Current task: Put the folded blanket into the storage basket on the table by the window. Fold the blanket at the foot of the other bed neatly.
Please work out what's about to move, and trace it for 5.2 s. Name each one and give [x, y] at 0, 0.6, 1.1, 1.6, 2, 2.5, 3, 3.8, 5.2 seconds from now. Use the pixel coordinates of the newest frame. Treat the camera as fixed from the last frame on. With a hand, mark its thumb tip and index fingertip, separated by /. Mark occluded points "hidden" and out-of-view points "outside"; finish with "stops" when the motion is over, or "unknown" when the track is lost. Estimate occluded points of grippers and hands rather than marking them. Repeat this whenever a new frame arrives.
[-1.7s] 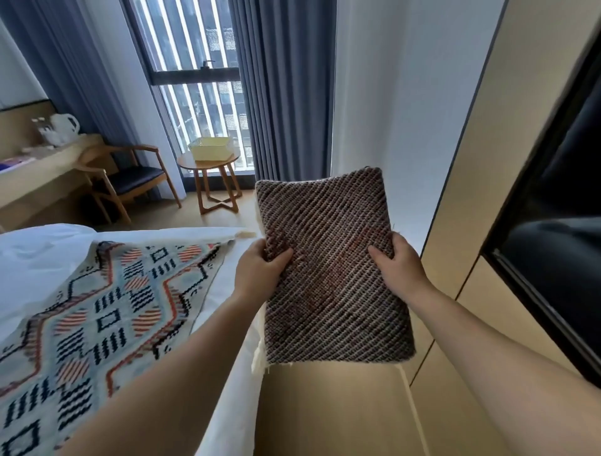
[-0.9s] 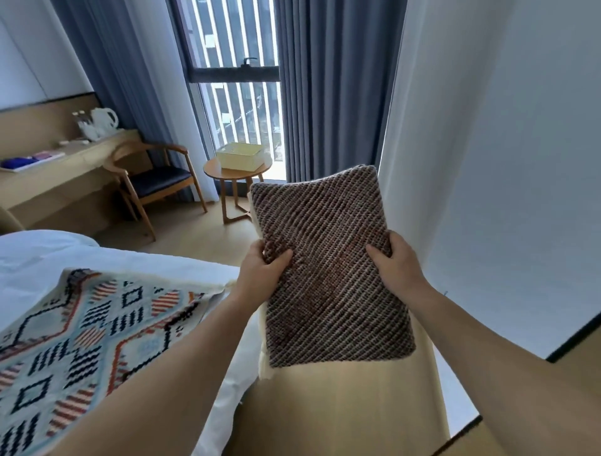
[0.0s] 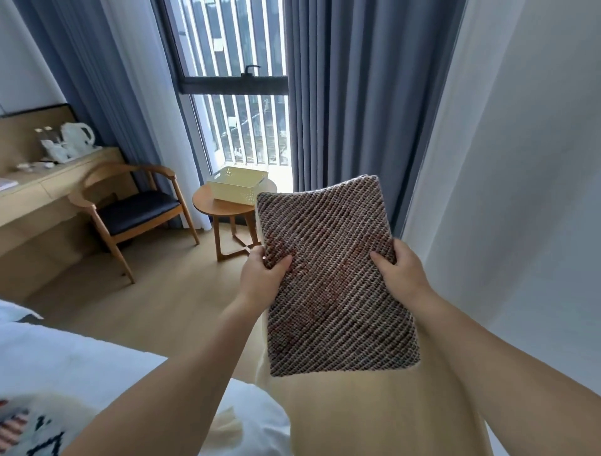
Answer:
folded brown knitted blanket: [333, 280] [326, 186] [320, 165] [284, 137] [264, 128] [248, 119] [239, 161] [241, 179] [233, 162]
left hand: [291, 257]/[281, 250] [296, 175]/[288, 174] [297, 156]/[290, 156] [267, 131]/[261, 131] [247, 125]/[242, 124] [232, 121]/[227, 123] [227, 167]/[223, 170] [227, 180]/[217, 181] [214, 165]/[209, 168]
right hand: [371, 251]/[372, 241] [344, 169]/[343, 166] [335, 152]/[333, 151] [298, 127]/[297, 126] [275, 120]/[274, 119] [256, 116]/[255, 116] [242, 155]/[241, 156] [230, 176]/[226, 172] [228, 156]/[230, 160]

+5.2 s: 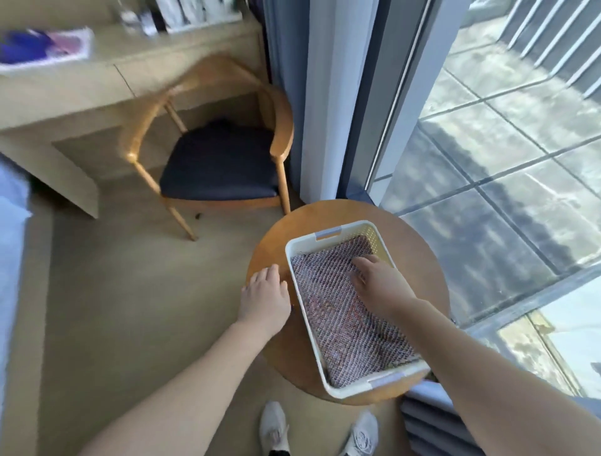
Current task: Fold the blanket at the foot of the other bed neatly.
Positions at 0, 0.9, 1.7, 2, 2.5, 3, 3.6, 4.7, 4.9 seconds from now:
left hand: [279, 278]/[272, 261] outside unknown
right hand: [345, 269]/[351, 266] outside unknown

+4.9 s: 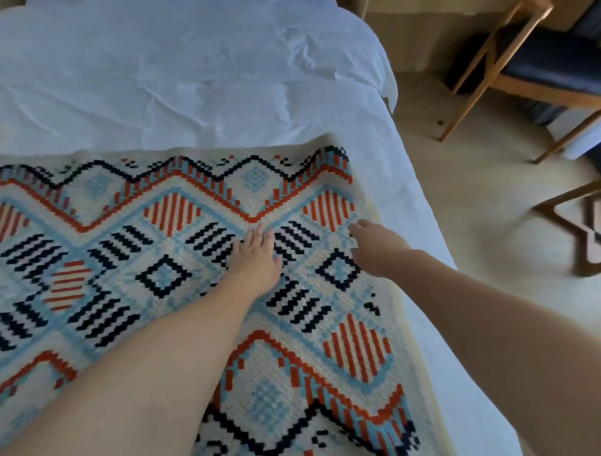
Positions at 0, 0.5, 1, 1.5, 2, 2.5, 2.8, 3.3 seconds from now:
geometric patterned blanket with tassels: [164, 279] [164, 279] [171, 282] [166, 276] [159, 286] [163, 334] [176, 366] [181, 364]
left hand: [279, 252]/[268, 223] [290, 248]/[274, 226] [290, 243]/[274, 221] [272, 215]/[279, 209] [267, 269]/[273, 259] [284, 384]/[290, 364] outside/[313, 445] outside/[302, 448]
right hand: [362, 246]/[350, 222] [337, 160]/[326, 129] [331, 180]/[338, 176] [382, 222]/[375, 230] [419, 265]/[406, 269] [474, 366]/[455, 359] outside/[508, 455] outside/[439, 438]

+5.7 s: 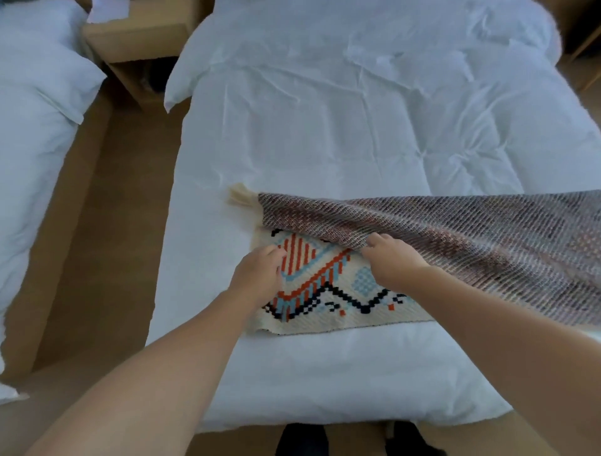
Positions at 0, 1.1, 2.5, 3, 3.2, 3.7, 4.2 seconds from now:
geometric patterned blanket with tassels: [460, 256] [434, 239] [418, 255] [429, 257] [428, 257] stops
left hand: [277, 262]/[284, 248] [330, 228]/[330, 212] [266, 254]/[278, 244] [242, 333]/[261, 316] [239, 330]/[253, 311] [305, 326]/[313, 296] [392, 311]/[395, 284]
right hand: [382, 260]/[367, 256] [370, 212]/[364, 208] [313, 258]/[305, 240] [349, 313]/[333, 290] [354, 311]/[341, 285] [390, 309]/[381, 278] [476, 313]/[466, 286]

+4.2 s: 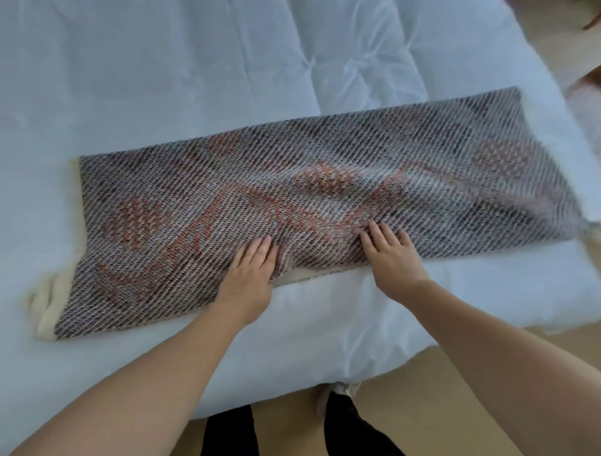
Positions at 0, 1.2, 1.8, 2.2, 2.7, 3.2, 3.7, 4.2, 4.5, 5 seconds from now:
geometric patterned blanket with tassels: [315, 197] [315, 197] [315, 197] [334, 201] [370, 189] [402, 181] [375, 214] [365, 198] [309, 203] [157, 239]
left hand: [272, 273]/[274, 238] [447, 198]/[418, 174] [584, 195]/[532, 174] [549, 197]/[528, 169] [568, 162]/[570, 157] outside outside/[594, 126] [518, 229]/[585, 293] [358, 287]/[355, 278] [36, 294]/[40, 318]
right hand: [375, 256]/[363, 225] [466, 174]/[463, 149] [525, 130]/[520, 105] [516, 104]/[513, 94] [583, 26]/[551, 23] outside outside outside outside outside

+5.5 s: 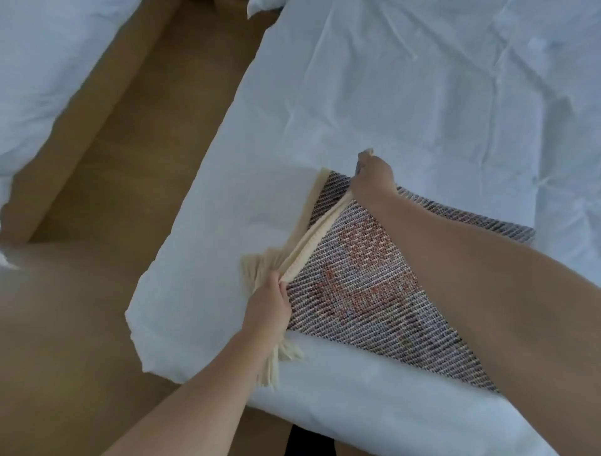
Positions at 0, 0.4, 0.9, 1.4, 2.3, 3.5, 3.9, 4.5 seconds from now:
geometric patterned blanket with tassels: [399, 277] [377, 269] [396, 275] [396, 275] [396, 275] [375, 271] [347, 257] [343, 258]
left hand: [283, 276]/[282, 278] [274, 280]/[272, 275] [327, 258]/[315, 232] [379, 207]/[367, 182] [393, 277]/[378, 248] [367, 288]/[365, 278] [291, 284]/[292, 279] [325, 205]/[308, 197]
right hand: [371, 178]/[358, 165] [328, 189]/[332, 169] [337, 208]/[349, 185] [447, 236]/[466, 215] [450, 304]/[474, 286] [398, 250]/[406, 229] [308, 231]/[333, 205] [366, 204]/[375, 192]

